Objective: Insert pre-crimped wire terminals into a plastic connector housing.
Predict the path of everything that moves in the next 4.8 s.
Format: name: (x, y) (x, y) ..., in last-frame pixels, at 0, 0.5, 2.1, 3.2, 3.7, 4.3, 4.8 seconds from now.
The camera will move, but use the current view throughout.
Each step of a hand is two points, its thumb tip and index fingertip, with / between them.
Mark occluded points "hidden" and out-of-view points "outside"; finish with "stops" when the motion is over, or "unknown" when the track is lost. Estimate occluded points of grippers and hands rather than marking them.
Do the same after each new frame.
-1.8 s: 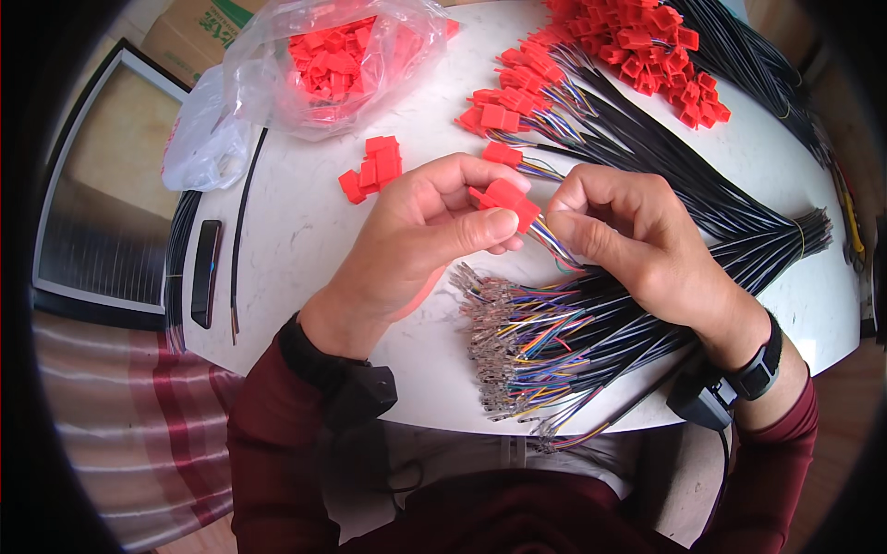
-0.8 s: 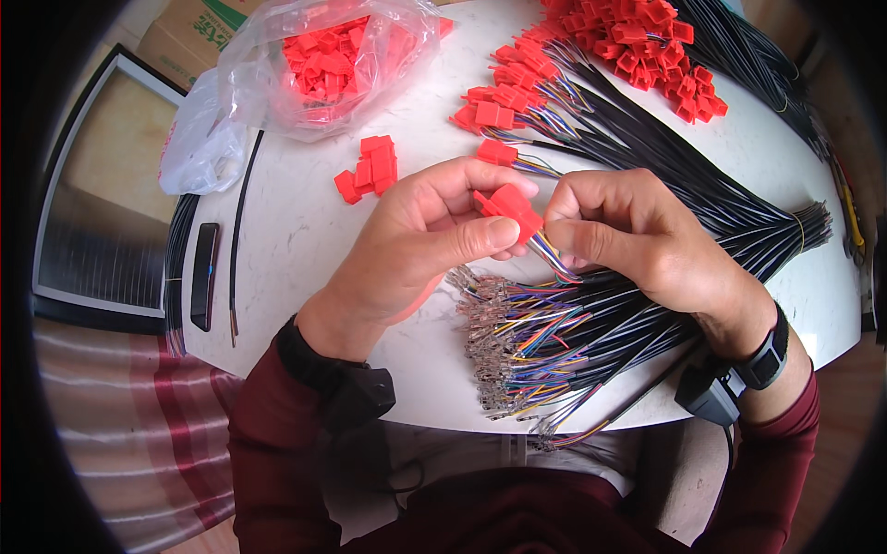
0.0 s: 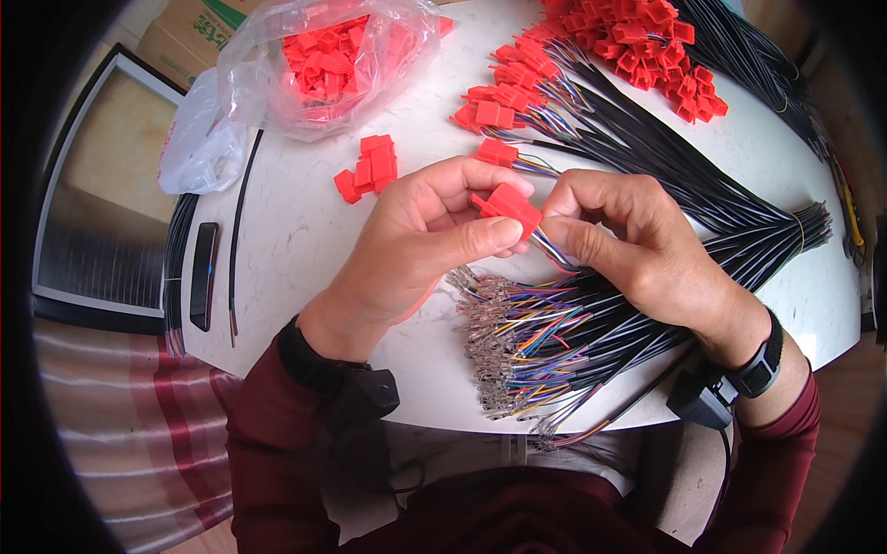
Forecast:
black cable with red connector attached: (511, 211) (475, 160) (495, 156) stops
black cable with colored crimped wires: hidden hidden (586, 270) (579, 195) (582, 219) (576, 192) (572, 205)
left hand: (513, 228)/(525, 185) (468, 172)/(478, 139) (496, 195)/(512, 186) (532, 264)/(545, 215) (532, 265)/(546, 217) (508, 216)/(510, 167) (506, 225)/(511, 208)
right hand: (549, 230)/(557, 247) (569, 242)/(571, 254) (614, 274)/(611, 252) (597, 207)/(612, 208) (587, 238)/(586, 230) (600, 186)/(600, 209) (592, 198)/(605, 219)

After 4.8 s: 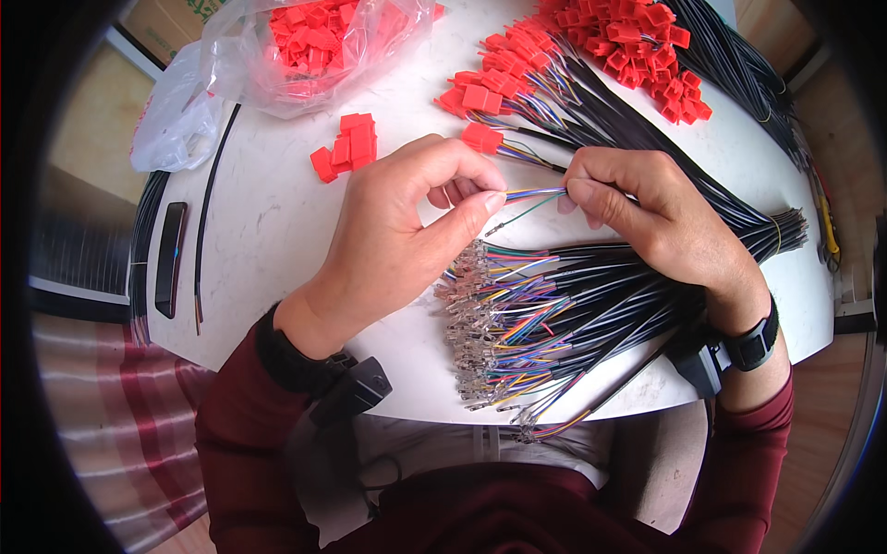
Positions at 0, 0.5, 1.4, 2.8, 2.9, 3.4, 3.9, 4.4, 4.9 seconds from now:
black cable with colored crimped wires: (557, 191) (557, 201) (555, 205) (552, 211) (550, 211) (549, 202) (539, 196) (573, 213) (554, 211)
left hand: (489, 208)/(495, 192) (495, 210)/(497, 195) (498, 214)/(500, 202) (515, 230)/(514, 222) (515, 230)/(514, 222) (519, 208)/(513, 212) (518, 220)/(519, 184) (513, 185)/(512, 189) (512, 201)/(515, 195)
right hand: (579, 185)/(589, 208) (574, 193)/(584, 217) (576, 202)/(578, 221) (572, 208)/(573, 215) (570, 209)/(575, 218) (571, 205)/(565, 201) (552, 205)/(554, 193) (570, 189)/(548, 173) (567, 204)/(542, 196)

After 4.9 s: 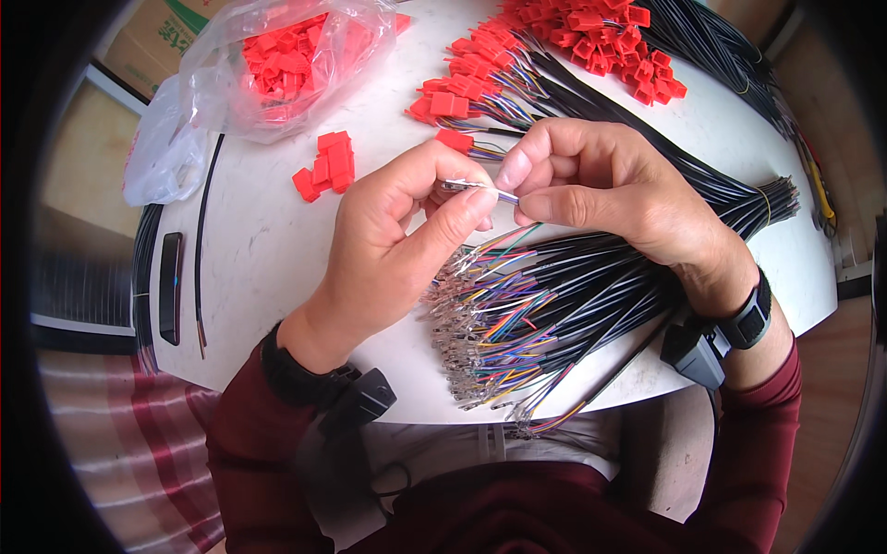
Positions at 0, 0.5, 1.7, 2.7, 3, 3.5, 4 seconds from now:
black cable with colored crimped wires: (524, 208) (538, 225) (526, 225) (538, 222) (531, 201) (542, 198) (544, 205)
left hand: (481, 202)/(485, 197) (478, 205)/(487, 194) (477, 224)/(502, 185) (477, 223)/(470, 216) (478, 210)/(481, 221) (465, 202)/(480, 208) (311, 137)/(319, 144)
right hand: (535, 199)/(510, 194) (534, 197)/(522, 199) (517, 209)/(515, 225) (516, 186)/(521, 209) (523, 226)/(535, 220) (528, 195)/(535, 199) (528, 195)/(541, 204)

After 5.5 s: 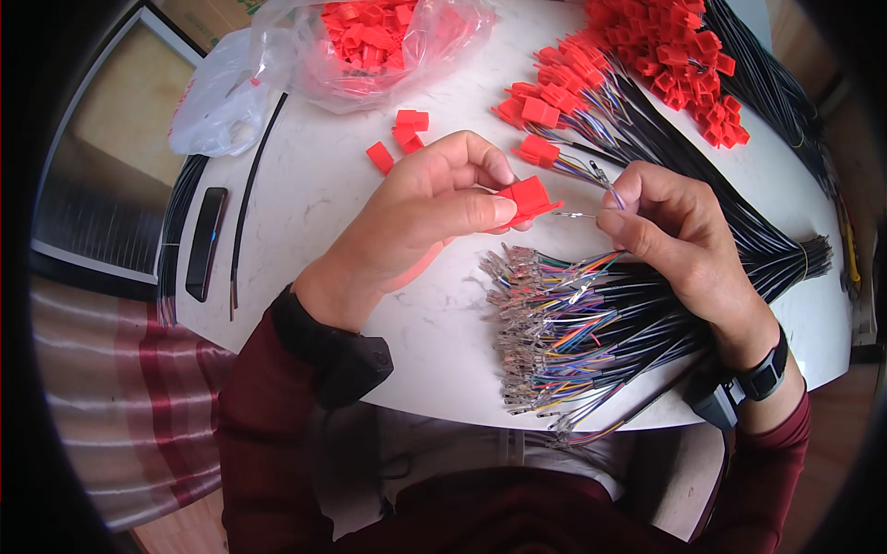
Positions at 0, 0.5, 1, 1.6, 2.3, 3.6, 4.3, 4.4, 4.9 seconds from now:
black cable with colored crimped wires: (621, 233) (619, 234) (620, 231) (620, 233) (621, 234) (627, 246) (616, 248) (616, 250) (603, 245)
red plastic connector housing: (525, 201) (473, 172) (441, 141) (434, 143) (485, 178) (536, 208) (543, 215) (548, 220) (553, 217)
left hand: (501, 213)/(518, 186) (476, 172)/(495, 143) (448, 135)/(475, 129) (428, 139)/(427, 131) (491, 169)/(525, 162) (529, 226)/(530, 187) (540, 236)/(541, 196) (544, 241)/(548, 201) (554, 234)/(558, 199)
right hand: (608, 221)/(613, 230) (604, 223)/(611, 231) (605, 224)/(615, 232) (607, 227)/(615, 231) (606, 223)/(615, 231) (603, 227)/(615, 233) (598, 237)/(606, 238) (597, 240)/(603, 240) (591, 235)/(595, 237)

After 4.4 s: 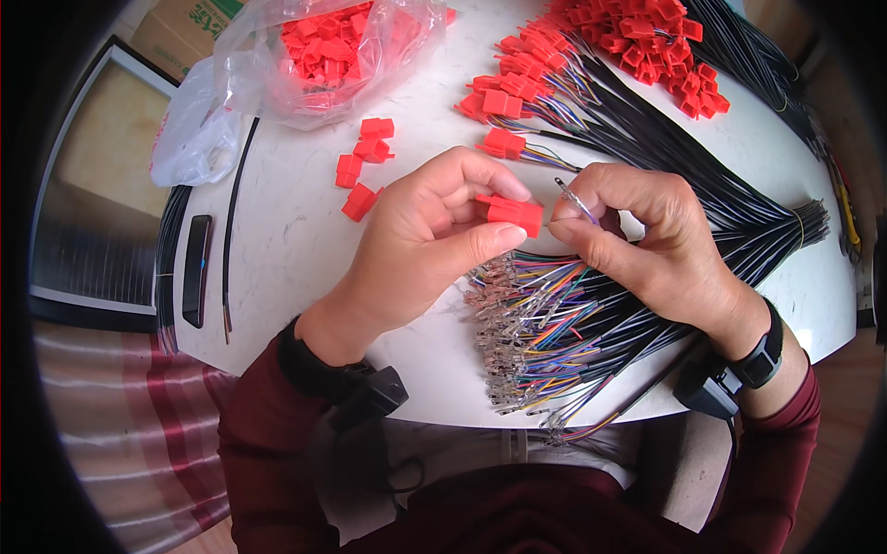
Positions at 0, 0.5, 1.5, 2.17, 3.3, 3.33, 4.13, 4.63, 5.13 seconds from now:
black cable with colored crimped wires: (590, 238) (577, 234) (575, 234) (588, 239) (578, 247) (579, 247) (572, 252) stops
left hand: (513, 237)/(514, 194) (522, 228)/(523, 192) (517, 218)/(522, 203) (513, 211)/(522, 179) (507, 218)/(518, 188) (508, 218)/(519, 188) (517, 223)/(525, 199) (516, 226)/(524, 201) (519, 232)/(528, 207)
right hand: (569, 229)/(577, 229) (562, 225)/(568, 227) (566, 214)/(560, 222) (574, 210)/(577, 212) (595, 231)/(603, 226) (594, 230)/(602, 226) (591, 244)/(591, 230) (571, 234)/(579, 220) (569, 233)/(577, 228)

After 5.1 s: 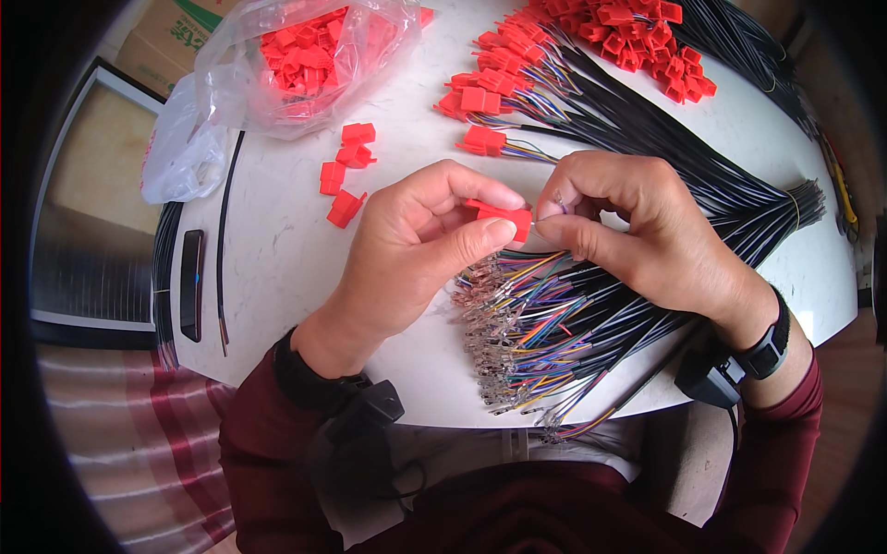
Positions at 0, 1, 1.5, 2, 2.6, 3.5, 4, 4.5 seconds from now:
black cable with colored crimped wires: (557, 249) (570, 224) (561, 234) (561, 247) (566, 238) (562, 243) (564, 243) (567, 238)
red plastic connector housing: (502, 220) (489, 198) (493, 207) (501, 218) (495, 209) (498, 212) stops
left hand: (502, 231)/(511, 205) (477, 202)/(489, 172) (487, 219)/(493, 184) (498, 230)/(506, 199) (493, 221)/(501, 192) (497, 226)/(505, 196) (500, 224)/(511, 199) (505, 226)/(513, 197)
right hand: (554, 229)/(562, 223) (576, 202)/(572, 185) (571, 221)/(569, 202) (557, 226)/(557, 213) (561, 214)/(560, 198) (558, 224)/(557, 208) (561, 219)/(561, 207) (549, 210)/(559, 200)

